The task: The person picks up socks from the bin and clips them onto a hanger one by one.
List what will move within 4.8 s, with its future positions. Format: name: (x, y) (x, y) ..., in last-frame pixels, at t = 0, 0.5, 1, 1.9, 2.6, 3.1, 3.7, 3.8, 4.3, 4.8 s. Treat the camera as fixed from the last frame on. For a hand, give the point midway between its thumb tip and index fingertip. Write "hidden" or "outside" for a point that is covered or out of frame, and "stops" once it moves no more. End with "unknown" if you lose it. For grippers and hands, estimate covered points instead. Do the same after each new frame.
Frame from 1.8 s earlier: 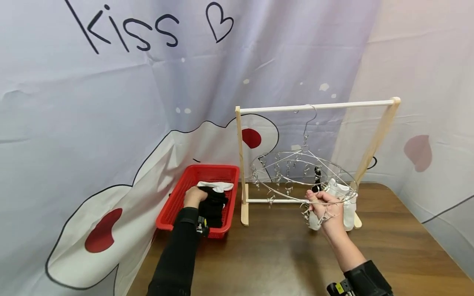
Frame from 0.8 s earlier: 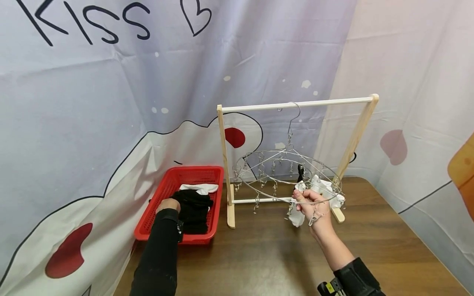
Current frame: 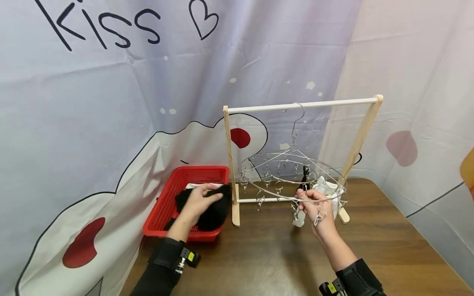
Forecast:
black sock: (214, 211) (282, 242) (293, 238) (307, 233) (308, 229) stops
left hand: (221, 193) (284, 217) (299, 211) (287, 208) (253, 184) (266, 190) (272, 196) (272, 197) (270, 197) (265, 190)
right hand: (301, 195) (297, 197) (300, 197) (304, 196) (318, 197) (310, 218) (299, 194) (298, 191) (297, 190) (300, 196)

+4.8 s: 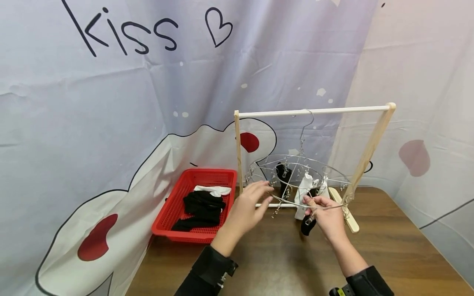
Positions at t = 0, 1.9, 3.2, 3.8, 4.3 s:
black sock: (196, 223) (206, 218) (306, 240) (307, 232) (312, 231)
left hand: (272, 193) (198, 206) (309, 214) (305, 219) (258, 195)
right hand: (308, 201) (316, 203) (313, 201) (313, 205) (320, 204)

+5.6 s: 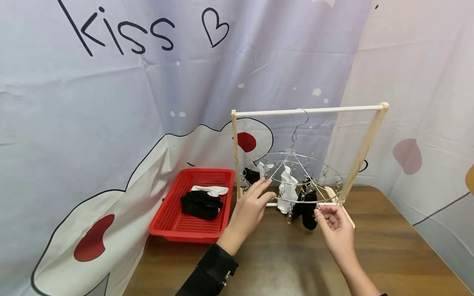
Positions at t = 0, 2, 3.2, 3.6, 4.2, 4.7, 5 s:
black sock: (201, 209) hidden (203, 207) (196, 201) (237, 210) (288, 250) (293, 235)
right hand: (321, 212) (330, 212) (333, 212) (331, 212) (323, 210) (308, 211) (307, 214)

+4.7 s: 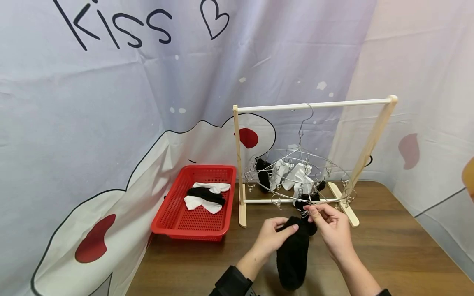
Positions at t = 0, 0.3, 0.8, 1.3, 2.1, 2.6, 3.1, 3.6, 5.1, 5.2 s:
black sock: (293, 253) (301, 239) (310, 241) (315, 243) (323, 237) (349, 239) stops
red plastic basket: (197, 203) (197, 203) (197, 203) (197, 203) (197, 203) (197, 203) (197, 203) (197, 203) (192, 223) (191, 231)
left hand: (299, 228) (302, 229) (308, 224) (311, 223) (278, 193) (279, 198) (296, 202) (302, 205) (205, 260) (202, 269)
right hand: (312, 210) (311, 213) (314, 214) (317, 216) (324, 210) (343, 208) (324, 213) (321, 210) (327, 215) (327, 215)

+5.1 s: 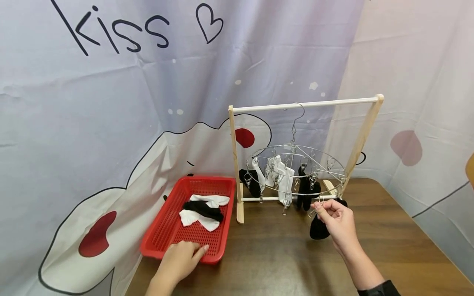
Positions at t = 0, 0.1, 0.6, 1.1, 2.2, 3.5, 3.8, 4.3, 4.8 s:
black sock: (204, 210) (204, 210) (206, 223) (207, 222) (247, 201) (294, 220) (303, 232) (309, 228) (309, 228)
red plastic basket: (192, 219) (191, 227) (189, 232) stops
left hand: (204, 254) (202, 263) (195, 223) (187, 211) (247, 189) (293, 209) (266, 182) (271, 192) (279, 196)
right hand: (319, 209) (319, 209) (318, 209) (319, 210) (316, 209) (310, 206) (317, 205) (334, 202) (305, 201)

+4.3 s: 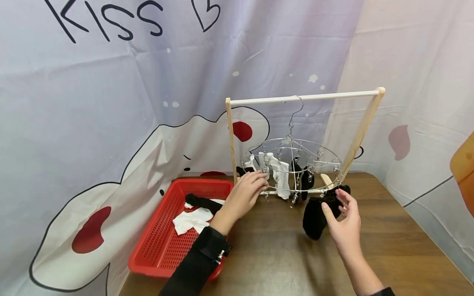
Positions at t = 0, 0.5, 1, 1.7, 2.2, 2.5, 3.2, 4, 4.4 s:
white sock: (194, 219) (194, 219) (194, 219) (197, 219) (194, 221) (191, 221) (234, 204) (281, 230) (287, 234)
left hand: (269, 188) (278, 192) (230, 173) (188, 218) (179, 220) (177, 211) (236, 183) (288, 215) (293, 214)
right hand: (333, 198) (303, 197) (306, 200) (307, 201) (316, 200) (314, 201) (307, 203) (299, 205) (298, 205)

